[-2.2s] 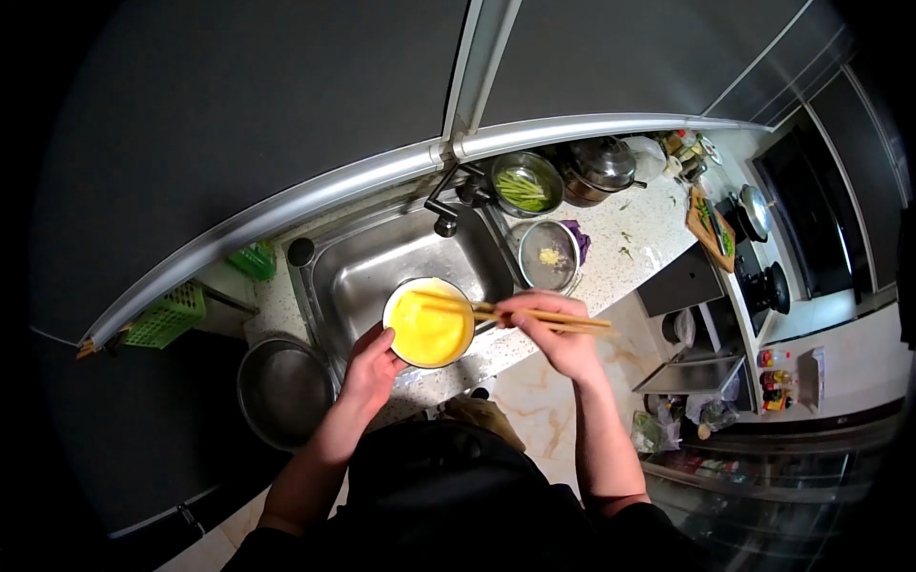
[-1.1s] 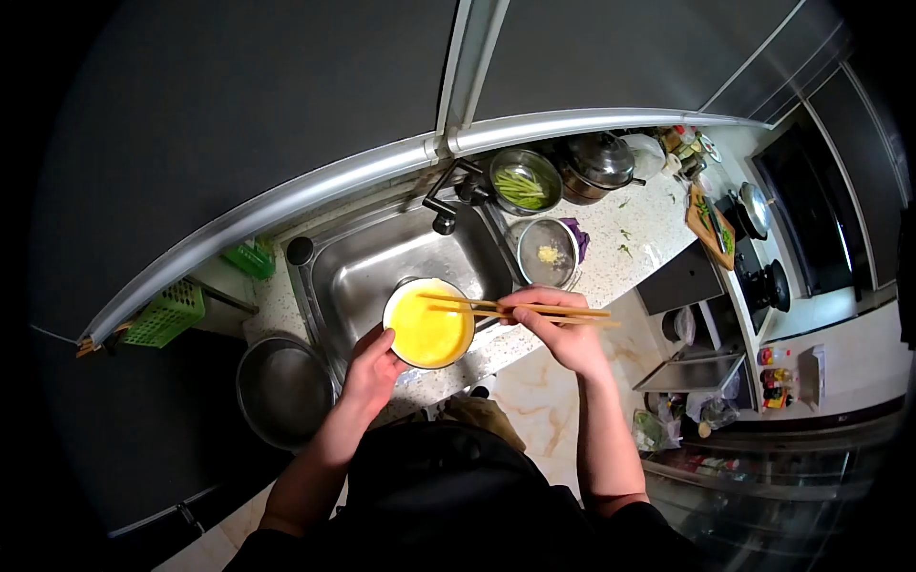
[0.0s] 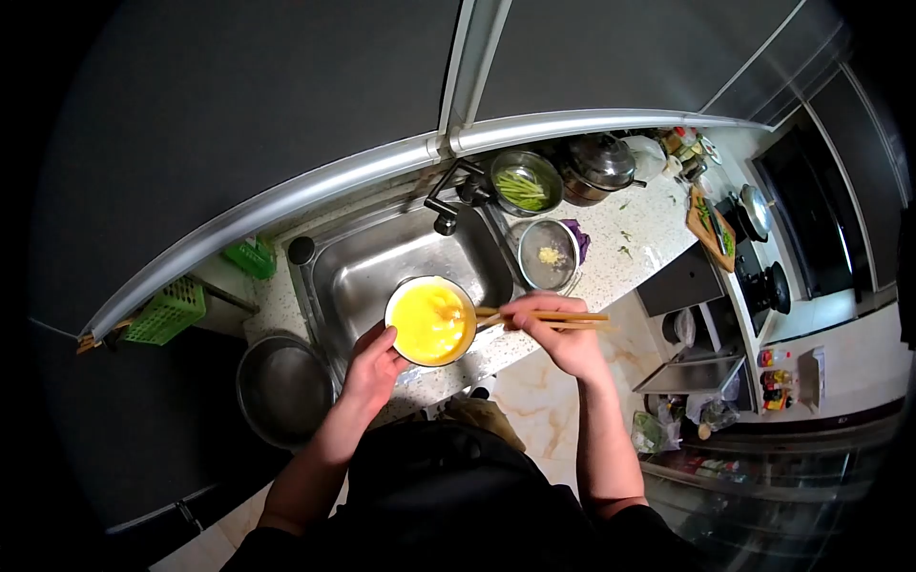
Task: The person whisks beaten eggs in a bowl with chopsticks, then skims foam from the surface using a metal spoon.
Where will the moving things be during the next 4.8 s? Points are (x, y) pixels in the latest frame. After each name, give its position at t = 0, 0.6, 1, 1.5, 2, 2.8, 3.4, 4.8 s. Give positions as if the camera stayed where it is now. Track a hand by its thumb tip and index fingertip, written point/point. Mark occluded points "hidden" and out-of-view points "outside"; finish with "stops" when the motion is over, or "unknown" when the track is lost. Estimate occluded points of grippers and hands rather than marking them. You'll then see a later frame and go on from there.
white enamel bowl of beaten egg: hidden (433, 320) (427, 314) (411, 286) (419, 294) (450, 328) (592, 379) (757, 326)
pair of wooden chopsticks: (524, 316) (529, 329) (510, 324) (514, 278) (507, 314) (540, 365) (686, 425) (773, 355)
right hand: (518, 315)/(508, 309) (511, 336)/(500, 329) (501, 331)/(489, 324) (500, 291)/(488, 284) (494, 314)/(483, 309) (527, 366)/(521, 355) (675, 418)/(672, 412) (772, 350)/(769, 347)

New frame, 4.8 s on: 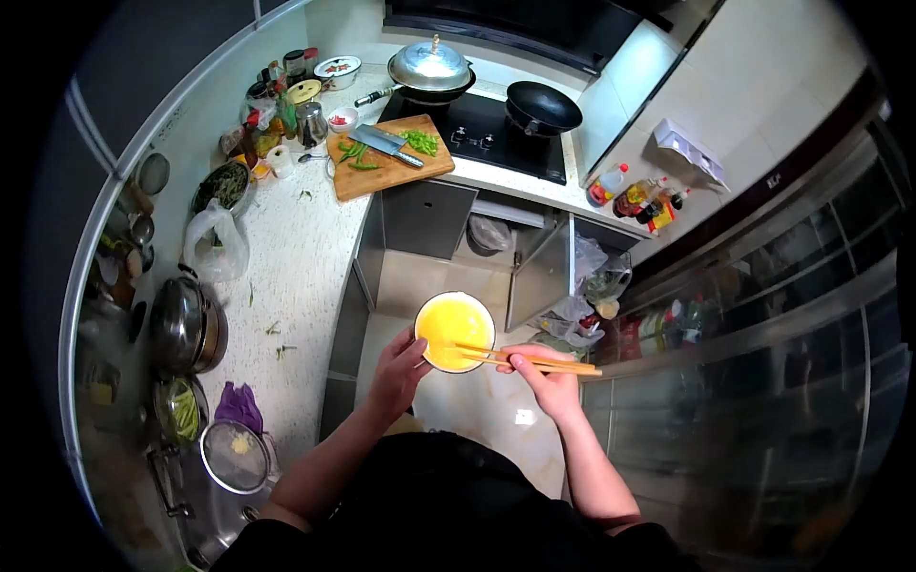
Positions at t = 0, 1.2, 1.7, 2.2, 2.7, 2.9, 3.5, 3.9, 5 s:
white enamel bowl of beaten egg: (455, 332) (468, 133) (454, 131) (451, 128) (452, 110) (455, 112) (445, 128) (438, 153) hidden
pair of wooden chopsticks: (527, 360) (508, 124) (493, 122) (489, 119) (494, 103) (496, 102) (489, 109) (496, 97) (473, 109)
left hand: (422, 340)/(433, 326) (381, 97)/(383, 105) outside outside (388, 194)/(383, 214) (392, 186)/(404, 193) (415, 136)/(429, 139) (411, 158)/(422, 159) unknown
right hand: (514, 359)/(505, 352) (489, 124)/(472, 112) (477, 121)/(464, 111) (475, 117)/(459, 111) (477, 101)/(462, 90) (479, 101)/(462, 91) (469, 109)/(454, 100) (484, 94)/(488, 93) (467, 114)/(463, 106)

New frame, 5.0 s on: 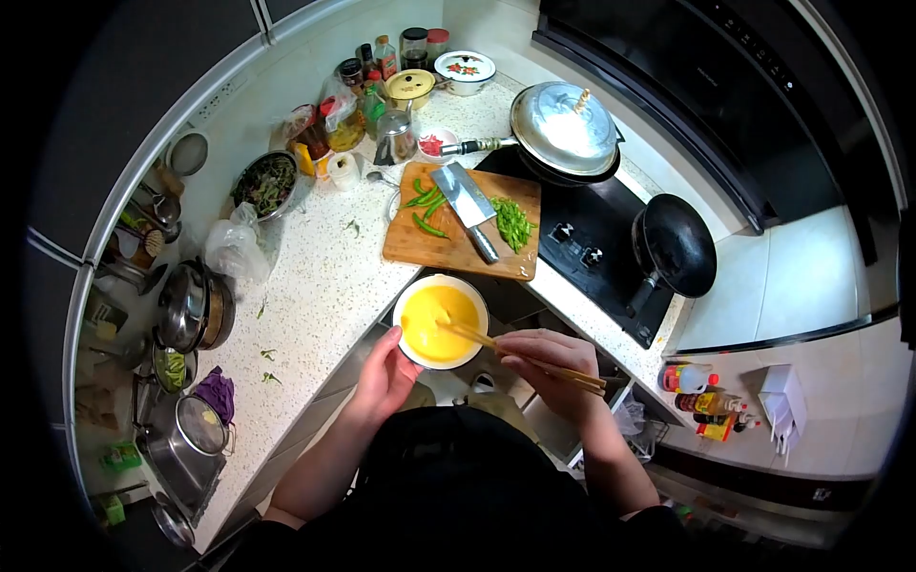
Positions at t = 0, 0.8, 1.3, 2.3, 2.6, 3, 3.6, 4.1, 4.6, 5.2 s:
white enamel bowl of beaten egg: hidden (440, 328) (442, 329) (443, 320) (443, 317) (440, 316) (412, 314) (347, 318) (286, 340) (288, 431)
pair of wooden chopsticks: (521, 356) (530, 353) (534, 349) (535, 343) (533, 346) (533, 346) (500, 346) (408, 330) (321, 332) (299, 388)
right hand: (508, 358)/(509, 343) (520, 344)/(512, 339) (526, 341)/(520, 335) (526, 336)/(522, 328) (523, 338)/(516, 330) (510, 341)/(506, 335) (476, 341)/(471, 333) (394, 331)/(393, 322) (317, 335)/(309, 330) (295, 394)/(292, 398)

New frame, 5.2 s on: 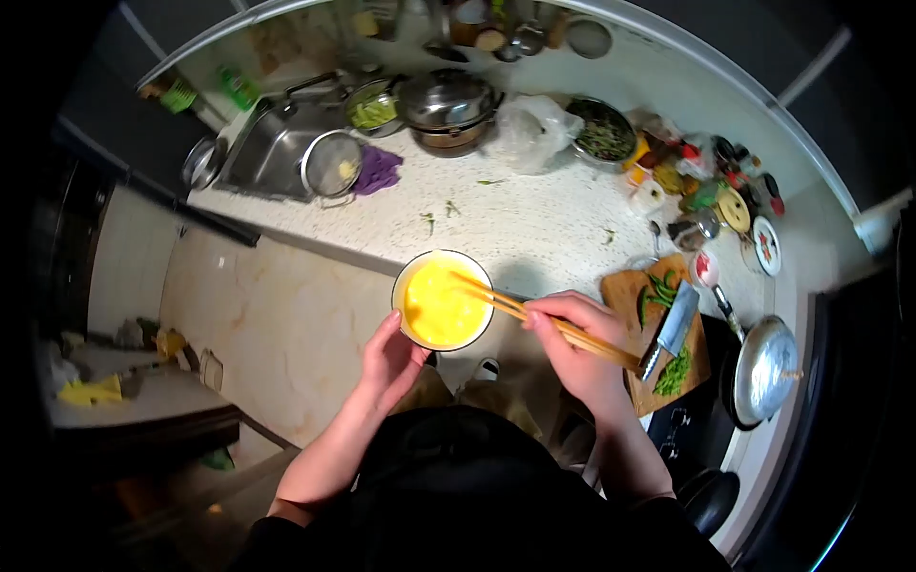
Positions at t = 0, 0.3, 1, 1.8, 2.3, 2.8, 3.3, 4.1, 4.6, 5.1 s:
white enamel bowl of beaten egg: (444, 300) (374, 316) (235, 303) (181, 241) (171, 215) (170, 209) (175, 206) stops
pair of wooden chopsticks: (544, 322) (440, 338) (250, 315) (174, 205) (165, 179) (170, 181) (177, 174) stops
left hand: (394, 310)/(419, 307) (332, 334)/(358, 326) (210, 321)/(229, 309) (168, 266)/(181, 253) (155, 236)/(169, 226) (154, 228)/(167, 219) (157, 224)/(171, 215) unknown
right hand: (534, 321)/(526, 317) (436, 337)/(429, 333) (243, 317)/(241, 313) (173, 204)/(173, 203) (163, 183)/(161, 183) (166, 182)/(167, 182) (171, 176)/(174, 175) stops

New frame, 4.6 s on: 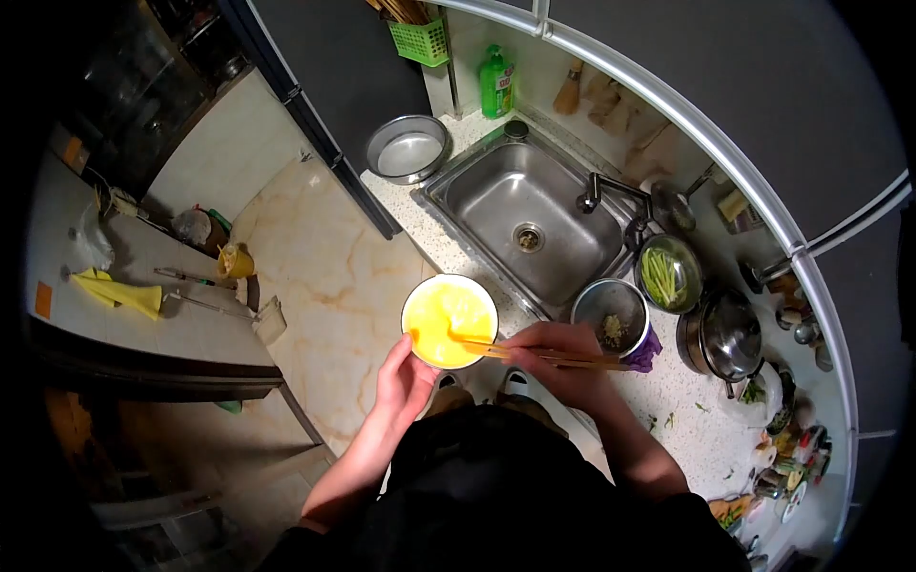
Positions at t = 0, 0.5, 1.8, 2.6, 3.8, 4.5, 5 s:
white enamel bowl of beaten egg: (449, 320) (448, 325) (445, 310) (440, 310) (445, 315) (445, 312) (426, 287)
pair of wooden chopsticks: (541, 355) (538, 344) (533, 338) (525, 336) (534, 331) (532, 348) (491, 364)
left hand: (403, 335)/(426, 322) (404, 337)/(427, 322) (400, 322)/(425, 307) (395, 321)/(420, 306) (402, 325)/(426, 312) (401, 323)/(425, 310) (376, 296)/(402, 283)
right hand: (521, 347)/(521, 337) (521, 347)/(519, 342) (514, 338)/(513, 333) (512, 331)/(509, 324) (514, 341)/(509, 333) (508, 352)/(503, 342) (502, 391)/(484, 377)

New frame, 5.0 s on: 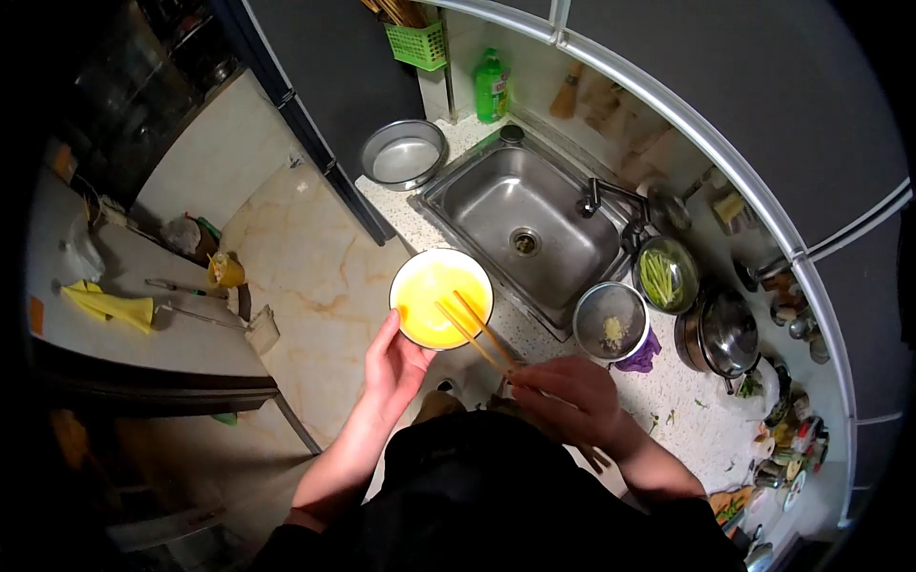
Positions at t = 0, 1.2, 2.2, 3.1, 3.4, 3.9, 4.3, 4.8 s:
white enamel bowl of beaten egg: (441, 299) (403, 219) (447, 133) (436, 114) (443, 119) (447, 139) (424, 127) (358, 104)
pair of wooden chopsticks: (518, 376) (459, 315) (469, 202) (522, 256) (533, 323) (556, 318) (564, 319) (564, 319)
left hand: (391, 310)/(415, 295) (361, 217)/(389, 215) (411, 125)/(432, 128) (419, 121)/(429, 108) (422, 104)/(442, 110) (416, 119)/(439, 129) (396, 119)/(414, 126) (341, 102)/(352, 104)
right hand: (528, 401)/(513, 390) (426, 348)/(425, 324) (455, 197)/(456, 168) (515, 224)/(518, 220) (516, 323)/(523, 312) (545, 329)/(553, 313) (495, 153)/(497, 158) (377, 26)/(376, 17)

